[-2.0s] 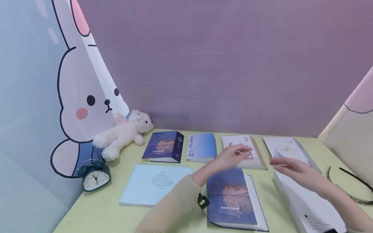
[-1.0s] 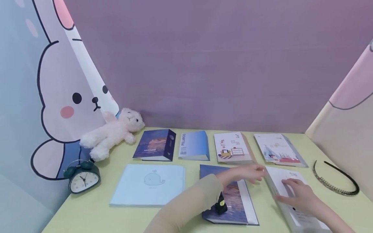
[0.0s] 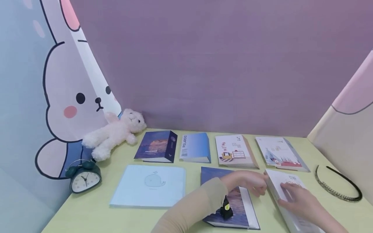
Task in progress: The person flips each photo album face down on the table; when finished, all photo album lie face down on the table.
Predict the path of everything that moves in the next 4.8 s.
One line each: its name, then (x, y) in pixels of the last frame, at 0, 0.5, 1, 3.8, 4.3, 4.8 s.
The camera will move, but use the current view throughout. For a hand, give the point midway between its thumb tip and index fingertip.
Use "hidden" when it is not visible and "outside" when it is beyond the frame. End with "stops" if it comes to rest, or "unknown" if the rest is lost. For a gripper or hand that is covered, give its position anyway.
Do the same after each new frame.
left hand: (268, 188) (270, 173) (271, 173) (267, 186) stops
right hand: (279, 192) (283, 183) (292, 180) unknown

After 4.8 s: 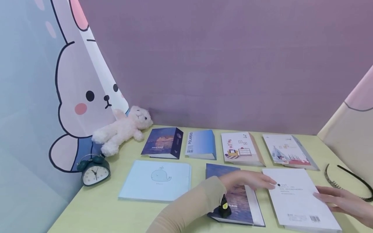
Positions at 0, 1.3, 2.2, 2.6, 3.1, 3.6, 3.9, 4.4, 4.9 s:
large dark blue photo album: (234, 194) (234, 194) (233, 193) (228, 186) (219, 180) (223, 177) (231, 178) (231, 189) (233, 193)
left hand: (275, 185) (217, 162) (209, 178) (210, 167) (208, 154) (212, 155) (217, 161) (219, 178) (220, 185)
right hand: (315, 191) (246, 168) (221, 182) (218, 173) (216, 158) (224, 152) (231, 156) (240, 169) (242, 177)

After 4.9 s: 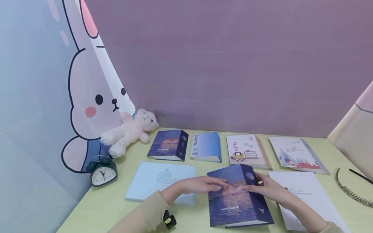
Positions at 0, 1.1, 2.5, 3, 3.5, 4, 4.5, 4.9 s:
left hand: (225, 188) (223, 186) (163, 157) (138, 162) (134, 167) (132, 161) (134, 158) (137, 153)
right hand: (247, 180) (249, 184) (195, 159) (166, 169) (153, 180) (152, 178) (149, 171) (149, 161)

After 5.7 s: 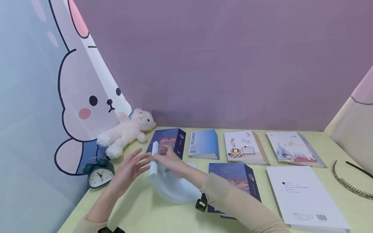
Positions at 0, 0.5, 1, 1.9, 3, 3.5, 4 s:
light blue whale photo album: (167, 180) (169, 176) (158, 165) (159, 180) (161, 184) (161, 183) hidden
left hand: (140, 151) (148, 158) (146, 151) (167, 174) (154, 193) (154, 192) unknown
right hand: (155, 151) (158, 145) (153, 135) (178, 161) (187, 168) (184, 172) unknown

